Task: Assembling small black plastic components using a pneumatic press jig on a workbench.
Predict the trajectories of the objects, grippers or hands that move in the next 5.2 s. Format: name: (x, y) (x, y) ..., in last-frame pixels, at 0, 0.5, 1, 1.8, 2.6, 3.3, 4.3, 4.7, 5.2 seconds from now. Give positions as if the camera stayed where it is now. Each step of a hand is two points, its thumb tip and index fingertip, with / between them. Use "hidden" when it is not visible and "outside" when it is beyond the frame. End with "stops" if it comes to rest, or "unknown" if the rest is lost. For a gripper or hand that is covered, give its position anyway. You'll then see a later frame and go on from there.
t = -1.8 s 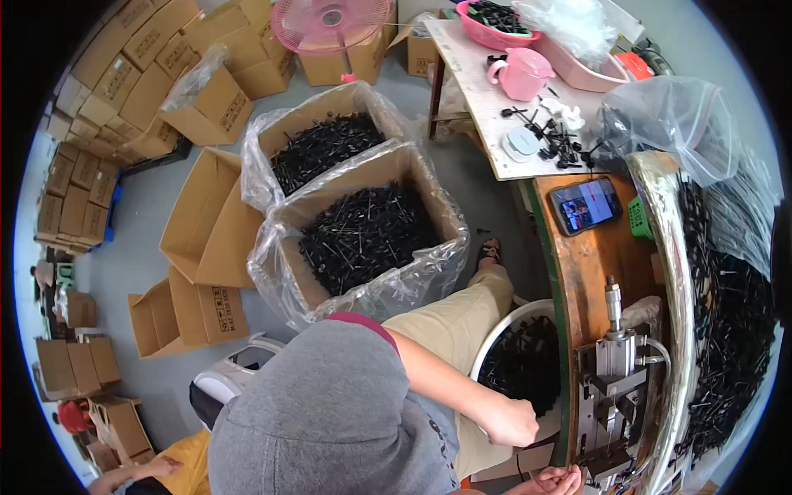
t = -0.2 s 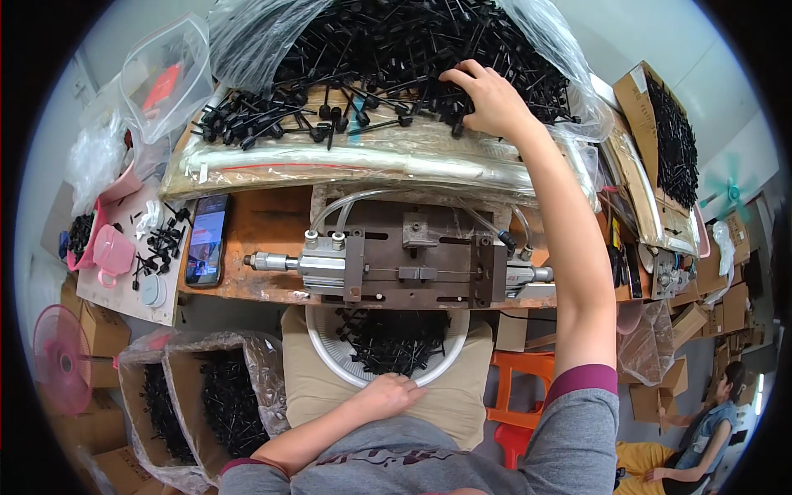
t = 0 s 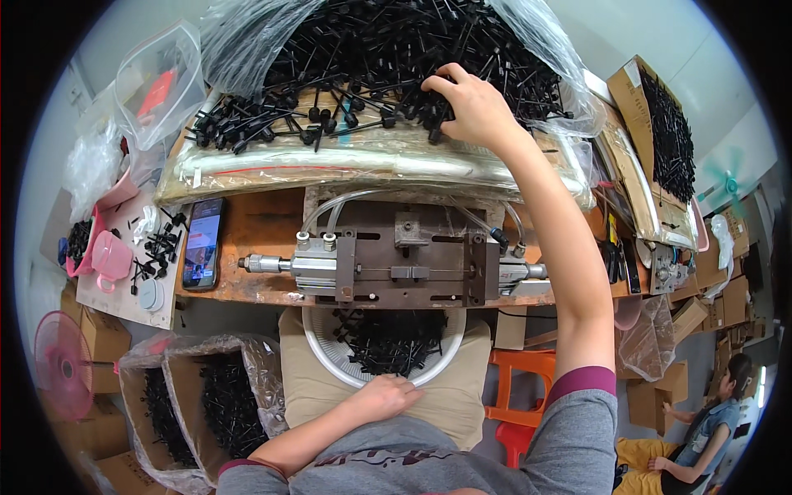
black plastic stem part: hidden hidden (470, 85) (412, 270) (412, 263) hidden hidden hidden hidden
black plastic stem part: hidden hidden hidden (446, 140) (404, 170) (409, 266) (402, 294) (399, 306) (356, 290)
black plastic stem part: hidden hidden hidden hidden hidden (463, 140) (448, 293) (426, 301) (410, 263)
left hand: (410, 402)/(421, 391) (411, 405)/(417, 397) (415, 385)/(422, 371) (451, 147)/(435, 131) (398, 205)/(404, 178) (407, 325)/(410, 308) (429, 321)/(429, 304) (400, 320)/(417, 319) (361, 310)/(382, 315)
right hand: (446, 122)/(426, 85) (435, 130)/(424, 104) (464, 93)/(464, 79) (420, 324)/(415, 300) (412, 318)/(412, 296) (481, 146)/(478, 137) (455, 307)/(453, 273) (424, 345)/(432, 324) (409, 320)/(415, 307)

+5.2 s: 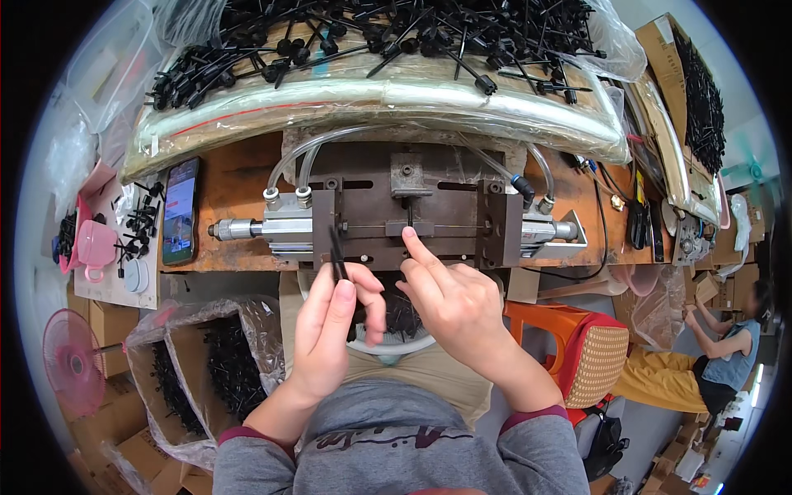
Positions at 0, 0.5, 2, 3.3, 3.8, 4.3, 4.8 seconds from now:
black plastic stem part: (338, 257) (363, 266) (369, 266) (408, 215) hidden hidden hidden
black plastic stem part: (410, 218) (409, 237) hidden hidden hidden hidden hidden
bunch of black plastic stem parts: hidden hidden hidden (362, 49) outside (515, 169) (527, 238)
left hand: (344, 284)/(372, 286) (372, 290)/(400, 282) (377, 312)/(369, 284) (409, 293)/(407, 276) (430, 355)/(429, 318) (388, 247)/(360, 154) (410, 331)/(423, 295)
right hand: (410, 285)/(417, 271) (397, 334)/(391, 315) (505, 111)/(513, 92) (384, 53)/(360, 36) outside (534, 137)/(514, 115) (540, 216)/(529, 196)

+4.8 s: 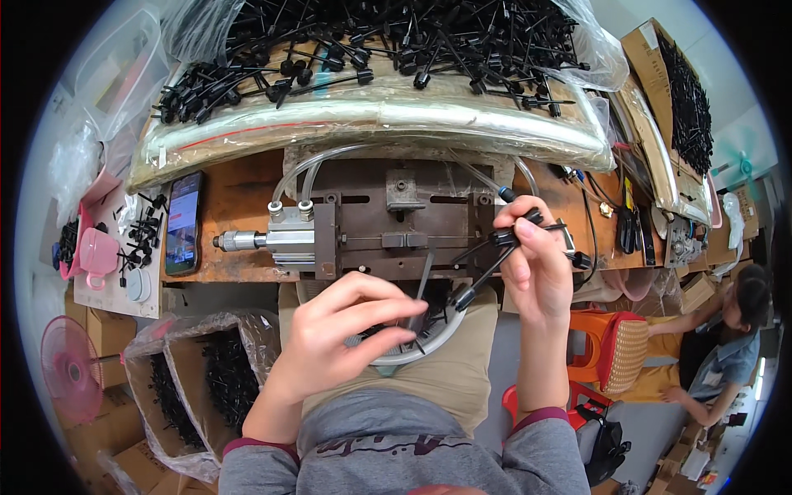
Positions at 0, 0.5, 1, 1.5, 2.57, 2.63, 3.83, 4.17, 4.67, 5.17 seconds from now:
bunch of black plastic stem parts: (514, 245) (526, 264) (505, 278) (527, 283) (487, 296) (489, 294) (526, 286) (543, 317) (452, 336) (402, 232)
black plastic stem part: (422, 291) (404, 232) (405, 248) hidden hidden hidden hidden hidden hidden hidden
black plastic stem part: (483, 280) (475, 283) (451, 309) (405, 238) hidden hidden hidden hidden hidden hidden
black plastic stem part: hidden hidden hidden hidden (422, 288) (406, 278) hidden hidden hidden hidden
black plastic stem part: hidden hidden hidden hidden hidden hidden (414, 272) (405, 232) (404, 246) hidden
left hand: (406, 335)/(418, 300) (402, 296)/(408, 277) (428, 355)/(440, 310) (403, 302)/(404, 281) (417, 320)/(410, 299) (412, 317)/(404, 299) (415, 327)/(413, 303) (409, 298)/(405, 281) (438, 368)/(447, 317) (406, 304)/(405, 284)
right hand: (525, 223)/(514, 206) (534, 255)/(536, 234) (493, 271)/(488, 251) (509, 274)/(539, 255) (459, 294)/(460, 277) (466, 289)/(465, 273) (498, 273)/(471, 293) (517, 297)/(489, 310) (450, 291)/(458, 269) (438, 60)/(416, 48)

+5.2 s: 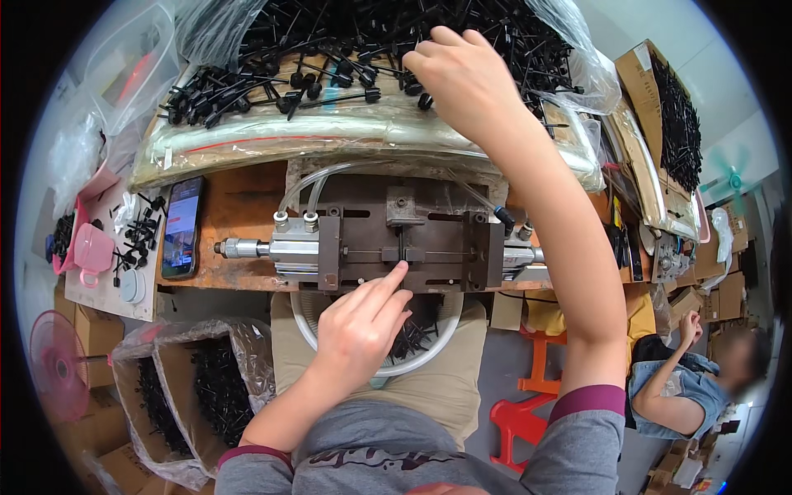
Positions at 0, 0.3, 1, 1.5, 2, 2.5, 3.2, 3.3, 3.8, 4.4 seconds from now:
bunch of black plastic stem parts: hidden (408, 90) (494, 30) (541, 41) (485, 265) (520, 268) (493, 327) (486, 326) (466, 323) (487, 321)
black plastic stem part: hidden hidden hidden hidden hidden (398, 258) (406, 246) (404, 246) (379, 327) (405, 355)
left hand: (404, 316)/(404, 297) (404, 307)/(406, 290) (403, 308)/(404, 293) (423, 362)/(422, 330) (382, 278)/(393, 228) (403, 326)/(396, 302) (409, 309)/(404, 292) (409, 306)/(405, 291) (411, 350)/(402, 297) (401, 322)/(405, 301)
right hand: (443, 83)/(423, 70) (428, 84)/(415, 77) (470, 29)/(470, 24) (524, 29)/(517, 25) (487, 253)/(489, 244) (514, 269)/(520, 260) (462, 314)/(477, 310) (460, 315)/(472, 311) (442, 320)/(448, 312) (457, 310)/(465, 304)

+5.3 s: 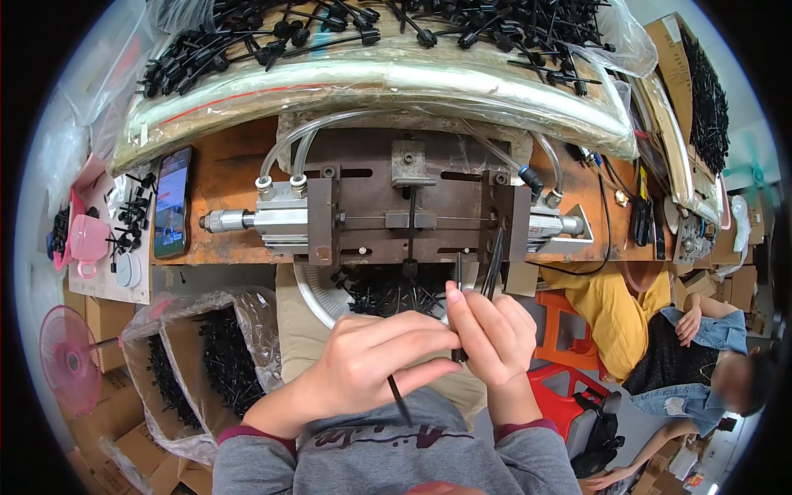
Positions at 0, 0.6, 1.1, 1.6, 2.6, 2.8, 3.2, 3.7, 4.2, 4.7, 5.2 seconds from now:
bunch of black plastic stem parts: (480, 297) (505, 302) (499, 301) (513, 306) (413, 216) (412, 210) hidden hidden hidden hidden hidden
black plastic stem part: (397, 396) (429, 321) (394, 367) (427, 325) (333, 317) (365, 308) (390, 292) (400, 338) (405, 341) (406, 331) (445, 328)
black plastic stem part: (459, 316) (413, 212) (410, 233) hidden hidden hidden hidden hidden hidden hidden hidden
black plastic stem part: hidden hidden (453, 284) (412, 215) hidden hidden hidden hidden hidden hidden hidden
left hand: (446, 363)/(451, 332) (405, 286)/(411, 265) (446, 343)/(450, 301) (412, 287)/(408, 265) (395, 352)/(381, 300) (390, 358)/(398, 286) (368, 315)/(386, 302) (389, 334)/(413, 344) (397, 348)/(417, 341) (403, 341)/(410, 351) (431, 367)/(424, 366)
right hand: (453, 315)/(460, 287) (473, 301)/(499, 297) (448, 328)/(454, 315) (455, 330)/(494, 302) (424, 291)/(421, 268) (424, 287)/(420, 262) (413, 294)/(411, 270) (431, 291)/(405, 288) (430, 298)/(414, 297) (428, 299)/(421, 288) (514, 264)/(493, 277)

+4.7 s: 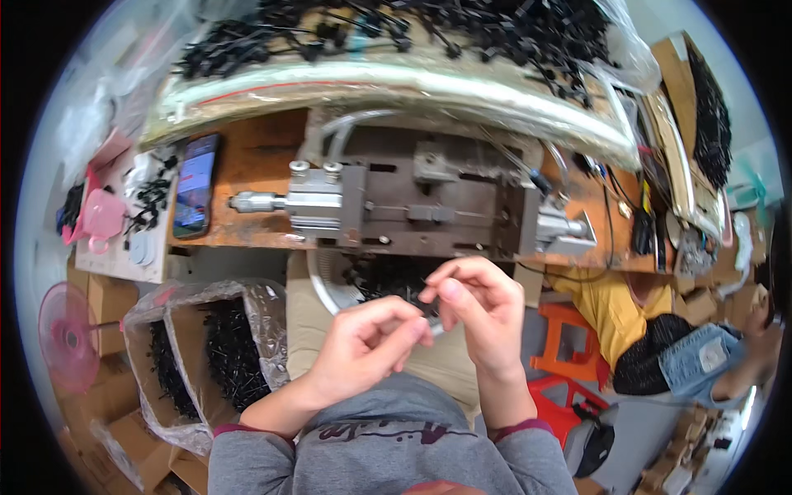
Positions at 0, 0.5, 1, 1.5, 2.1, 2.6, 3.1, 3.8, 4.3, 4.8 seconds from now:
black plastic stem part: (421, 316) (460, 311) hidden hidden hidden hidden hidden hidden hidden hidden
bunch of black plastic stem parts: hidden hidden hidden hidden hidden (471, 35) outside outside outside (519, 208)
left hand: (418, 326)/(423, 336) (444, 350)/(437, 350) unknown
right hand: (444, 285)/(438, 275) (525, 251)/(507, 264) (500, 248)/(494, 243) (163, 4)/outside (537, 58)/(528, 25) (481, 49)/(463, 5) (456, 14)/(472, 7) outside outside (513, 193)/(505, 189)

